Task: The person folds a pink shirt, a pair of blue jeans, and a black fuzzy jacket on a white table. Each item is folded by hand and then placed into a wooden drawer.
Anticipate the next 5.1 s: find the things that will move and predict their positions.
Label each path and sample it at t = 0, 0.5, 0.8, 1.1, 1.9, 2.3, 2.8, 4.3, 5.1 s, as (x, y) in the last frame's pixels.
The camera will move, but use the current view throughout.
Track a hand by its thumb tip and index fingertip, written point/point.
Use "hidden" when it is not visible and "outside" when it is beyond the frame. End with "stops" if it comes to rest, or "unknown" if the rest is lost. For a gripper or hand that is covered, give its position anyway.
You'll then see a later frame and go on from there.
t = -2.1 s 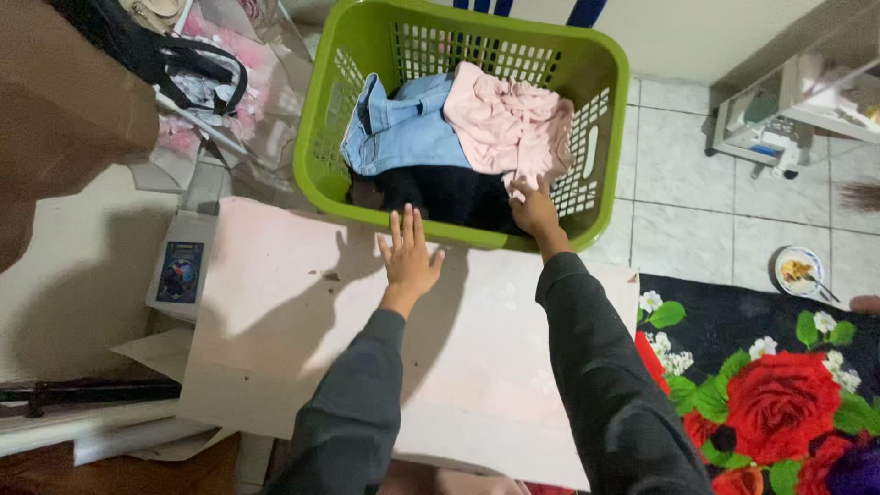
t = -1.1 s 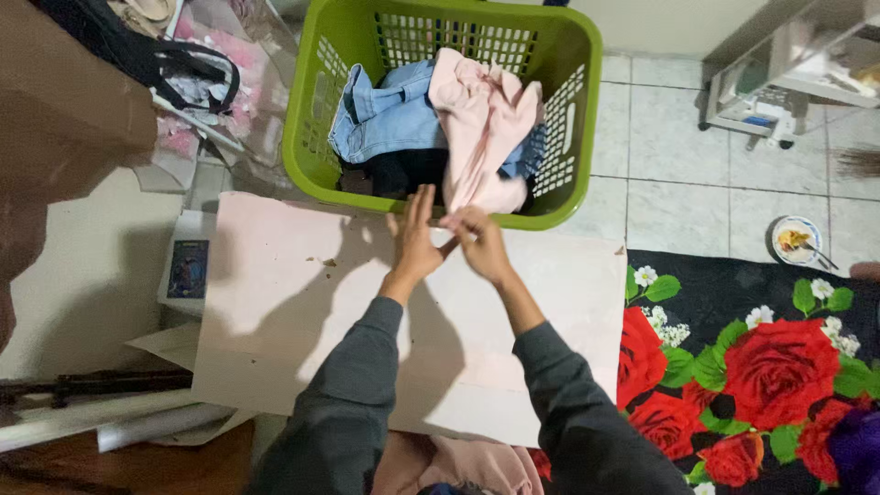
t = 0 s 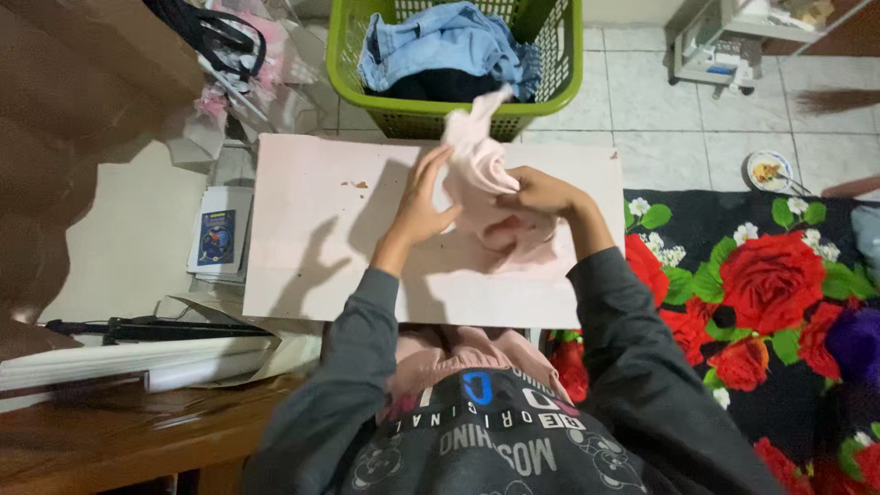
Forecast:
pink long-sleeved shirt: (495, 186) (502, 215) (496, 187) (491, 198) (486, 64) (479, 150) (475, 195) (468, 208) (480, 199)
left hand: (456, 207)/(449, 149) (454, 180)/(461, 164) (403, 159)/(400, 140) (407, 217)/(401, 191) (318, 41)/(304, 17) (343, 171)/(340, 152) (398, 275)/(382, 258) (387, 284)/(375, 274) (405, 273)/(394, 262)
right hand: (493, 203)/(484, 190) (568, 195)/(574, 181) (599, 185)/(599, 173) (612, 194)/(604, 183) (671, 34)/(661, 24) (625, 181)/(630, 177) (537, 246)/(543, 239) (524, 281)/(526, 238) (565, 258)/(567, 208)

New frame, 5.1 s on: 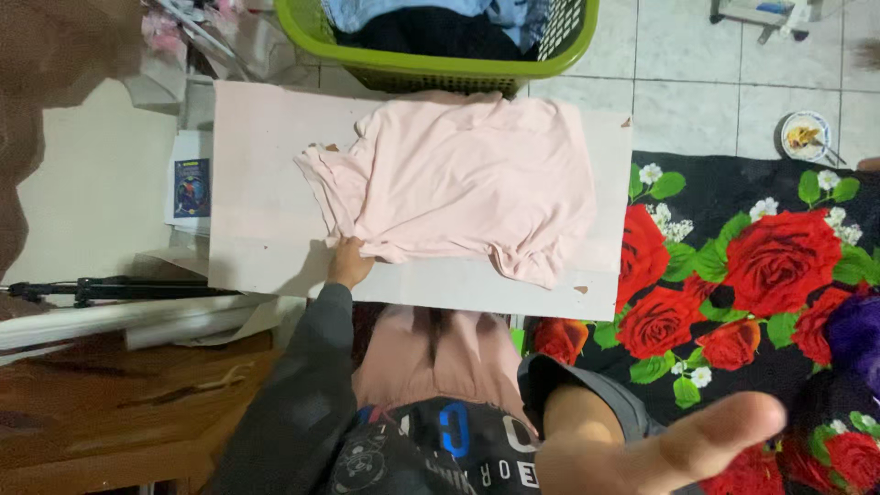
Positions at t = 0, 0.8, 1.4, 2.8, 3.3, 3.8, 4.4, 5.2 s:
pink long-sleeved shirt: (461, 179) (470, 172) (460, 166) (427, 132) (395, 135) (447, 171) (438, 192) (444, 160)
left hand: (370, 258)/(359, 244) (357, 275)/(345, 261) (329, 207)/(336, 206) (292, 183)/(318, 160) (274, 165)/(280, 148) (329, 254)/(316, 237) (316, 266)/(320, 272) (336, 236)/(313, 228)
right hand: (500, 387)/(507, 332) (535, 270)/(536, 254) (570, 238)/(579, 232) (499, 154)/(473, 147) (531, 153)/(529, 140) (596, 252)/(597, 240) (554, 294)/(566, 283) (567, 220)/(584, 226)

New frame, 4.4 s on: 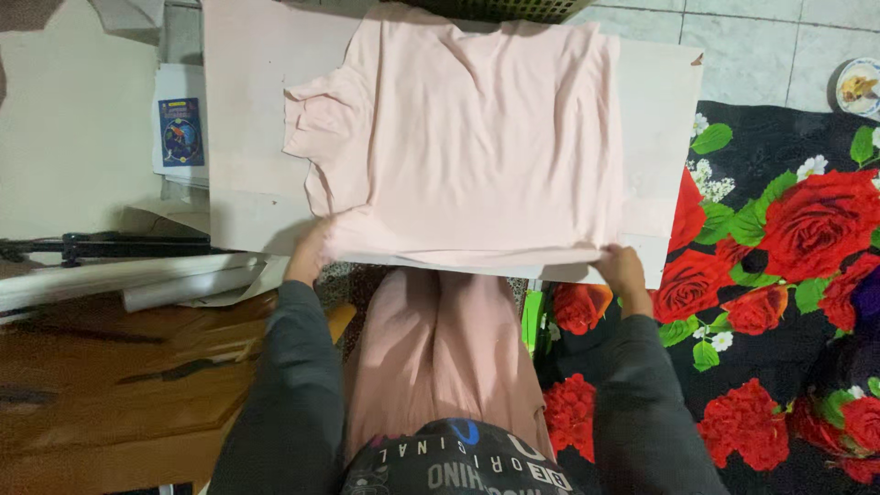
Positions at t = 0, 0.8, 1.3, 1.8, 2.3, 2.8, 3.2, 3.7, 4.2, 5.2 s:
pink long-sleeved shirt: (470, 138) (475, 102) (474, 102) (473, 110) (478, 110) (476, 112) (469, 121) (462, 123) (451, 125) (395, 109)
left hand: (330, 219)/(333, 225) (351, 184)/(324, 174) (324, 109)/(323, 100) (356, 165)/(338, 166) (340, 149)/(331, 154) (337, 189)/(318, 183) (334, 202)/(317, 201) (329, 184)/(316, 188) (318, 203)/(296, 193) (370, 191)/(329, 171)
right hand: (589, 259)/(603, 247) (612, 177)/(628, 185) (621, 182)/(631, 183) (608, 180)/(623, 183) (616, 172)/(629, 178) (639, 173)/(638, 175) (623, 191)/(628, 204) (610, 196)/(613, 205) (603, 206)/(620, 193) (300, 59)/(304, 46)

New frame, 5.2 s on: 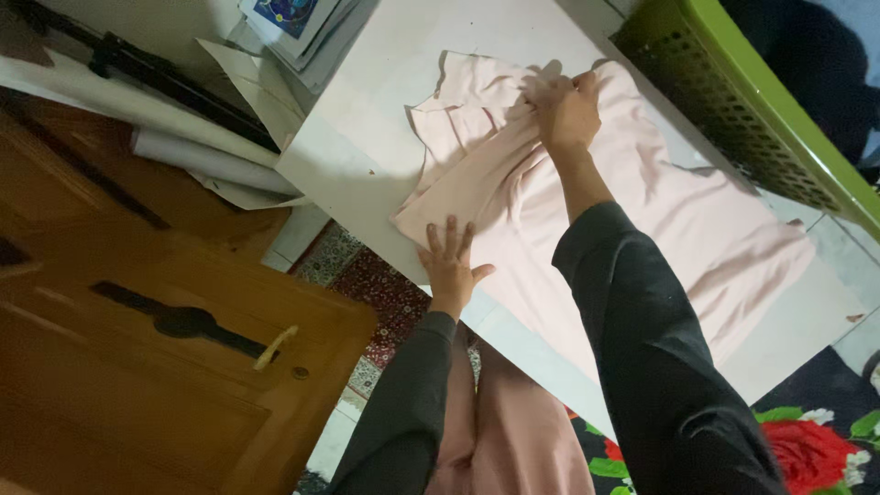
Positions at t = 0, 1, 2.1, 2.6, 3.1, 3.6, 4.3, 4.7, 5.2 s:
pink long-sleeved shirt: (591, 220) (592, 258) (612, 247) (609, 238) (658, 248) (634, 258) (646, 266) (613, 280) (608, 285)
left hand: (495, 270)/(472, 223) (482, 266)/(450, 234) (438, 231)/(438, 227) (427, 243)/(397, 232) (593, 166)/(586, 141) (626, 124)/(624, 92) (551, 141)/(558, 115) (545, 225)/(524, 207) (528, 167)/(518, 148)
right hand: (540, 95)/(556, 83) (708, 311)/(705, 299) (648, 383)/(640, 377) (659, 400)/(653, 400) (811, 320)/(817, 321) (825, 260)/(828, 273) (869, 375)/(870, 373) (746, 385)/(749, 380) (731, 422)/(737, 408)

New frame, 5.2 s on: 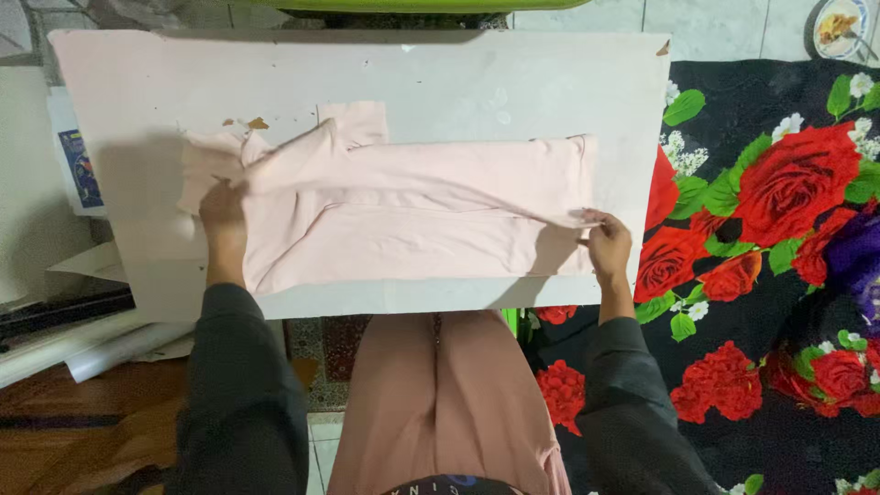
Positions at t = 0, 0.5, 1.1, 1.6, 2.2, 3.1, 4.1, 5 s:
pink long-sleeved shirt: (406, 206) (412, 210) (413, 211) (392, 210) (346, 200) (339, 208) (352, 207) (364, 208)
left hand: (247, 181)/(236, 172) (382, 210)/(381, 177) (395, 227)/(389, 169) (376, 246)/(368, 210) (163, 166)/(132, 143) (232, 189)/(237, 161) (268, 196)/(292, 180) (239, 147)/(227, 137)
right hand: (592, 227)/(588, 213) (584, 145)/(603, 157) (599, 140)/(594, 149) (446, 177)/(450, 169) (294, 149)/(312, 159) (336, 154)/(343, 132) (355, 266)/(376, 262) (398, 229)/(391, 216)

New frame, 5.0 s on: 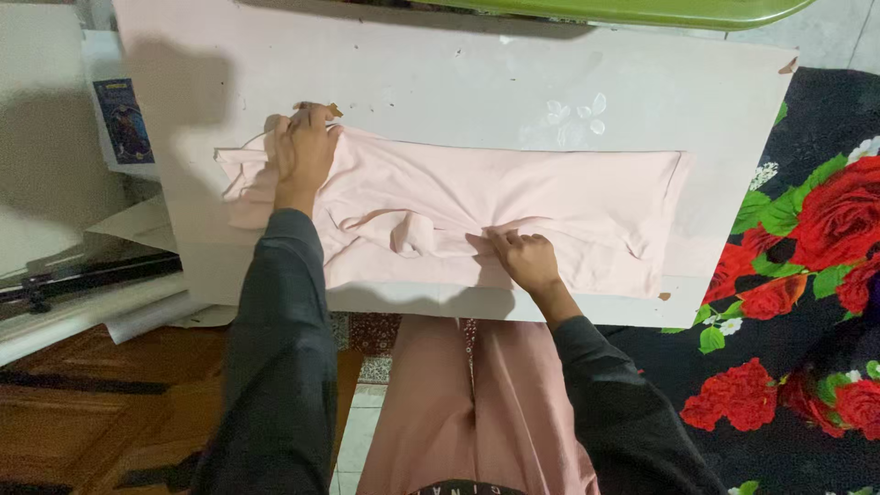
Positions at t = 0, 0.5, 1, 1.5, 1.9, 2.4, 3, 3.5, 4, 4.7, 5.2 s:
pink long-sleeved shirt: (461, 213) (461, 217) (466, 216) (471, 202) (467, 213) (487, 213) (479, 214) (445, 198) (422, 180) (465, 186) (574, 188)
left hand: (339, 130)/(328, 117) (393, 227)/(396, 165) (377, 244)/(384, 205) (389, 148)/(387, 140) (390, 150)/(394, 122) (495, 224)/(484, 188) (470, 237)/(449, 208) (321, 247)/(295, 257) (330, 227)/(320, 228) (481, 275)/(447, 246) (617, 281)/(635, 242)
right hand: (500, 243)/(494, 228) (574, 263)/(596, 228) (560, 291)/(561, 282) (645, 239)/(649, 221) (702, 212)/(729, 195) (674, 210)/(679, 217) (653, 225)/(674, 205) (375, 139)/(368, 127) (313, 104)/(328, 81) (449, 121)/(440, 102) (680, 123)/(659, 115)

